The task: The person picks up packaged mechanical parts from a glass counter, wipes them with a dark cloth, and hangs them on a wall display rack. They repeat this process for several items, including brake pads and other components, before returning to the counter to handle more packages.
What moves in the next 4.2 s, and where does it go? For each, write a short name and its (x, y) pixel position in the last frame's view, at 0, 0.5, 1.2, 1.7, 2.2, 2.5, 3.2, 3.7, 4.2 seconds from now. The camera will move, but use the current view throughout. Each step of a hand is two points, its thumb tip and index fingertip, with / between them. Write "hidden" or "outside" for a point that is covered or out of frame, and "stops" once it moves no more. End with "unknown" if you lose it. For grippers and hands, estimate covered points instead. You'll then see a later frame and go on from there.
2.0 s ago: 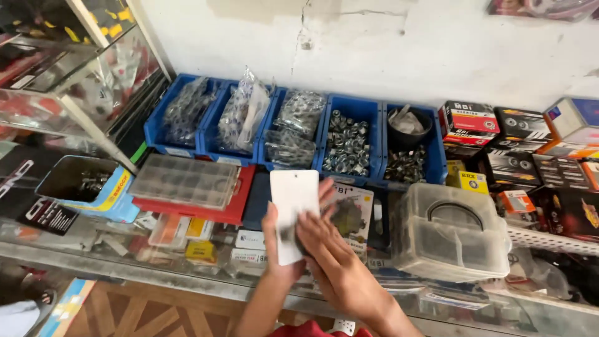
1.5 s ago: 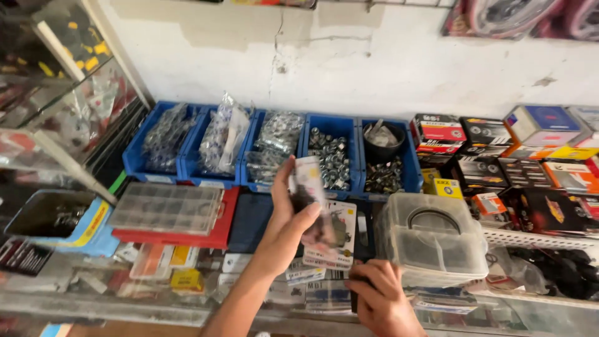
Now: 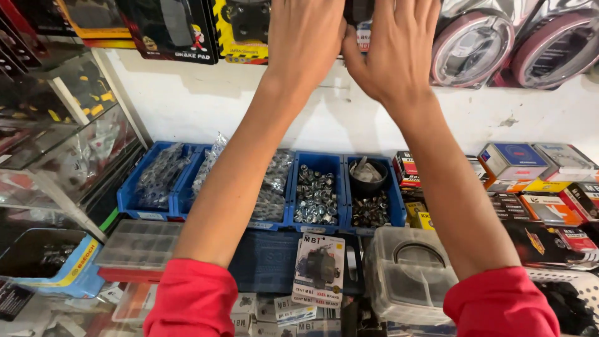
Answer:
MBI brake pad blister pack: (319, 268) (319, 268) (319, 268) (317, 260) (297, 278) (287, 270) (296, 272) (297, 282) (300, 282)
dark wiping cloth: (356, 317) (356, 317) (356, 317) (356, 317) (339, 302) (351, 312) (302, 281) (313, 263) (292, 260)
right hand: (347, 27)/outside (346, 104)/(355, 45) (333, 263)/(335, 240) (323, 282)/(329, 257) (333, 325)/(340, 290) outside/(350, 316) (321, 295)/(323, 278) (322, 269)/(324, 255) (299, 262)/(301, 249)

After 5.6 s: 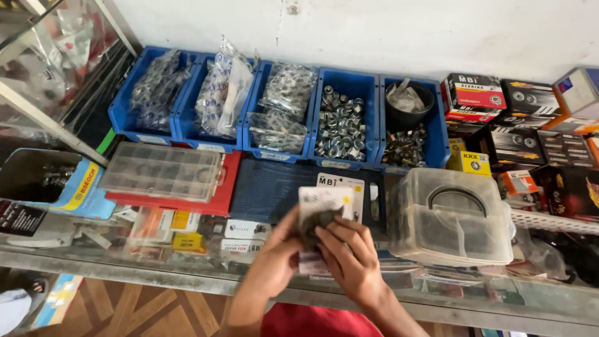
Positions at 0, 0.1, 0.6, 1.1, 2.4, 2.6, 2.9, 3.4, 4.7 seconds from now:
MBI brake pad blister pack: (325, 227) (310, 220) (327, 223) (313, 244) (444, 64) outside hidden outside hidden
MBI brake pad blister pack: (348, 190) (348, 190) (348, 190) (348, 190) (348, 190) (348, 190) (348, 190) (348, 190) (345, 204)
dark wiping cloth: (318, 227) (315, 233) (362, 227) (313, 216) (373, 311) (373, 311) hidden hidden (348, 254)
left hand: (306, 242)/(308, 205) (297, 239)/(297, 198) (308, 229)/(296, 190) (303, 244)/(335, 215) (408, 78)/outside unknown
right hand: (323, 245)/(321, 230) (325, 251)/(322, 234) (349, 238)/(346, 212) (317, 287)/(311, 212) (462, 106)/(568, 1) unknown

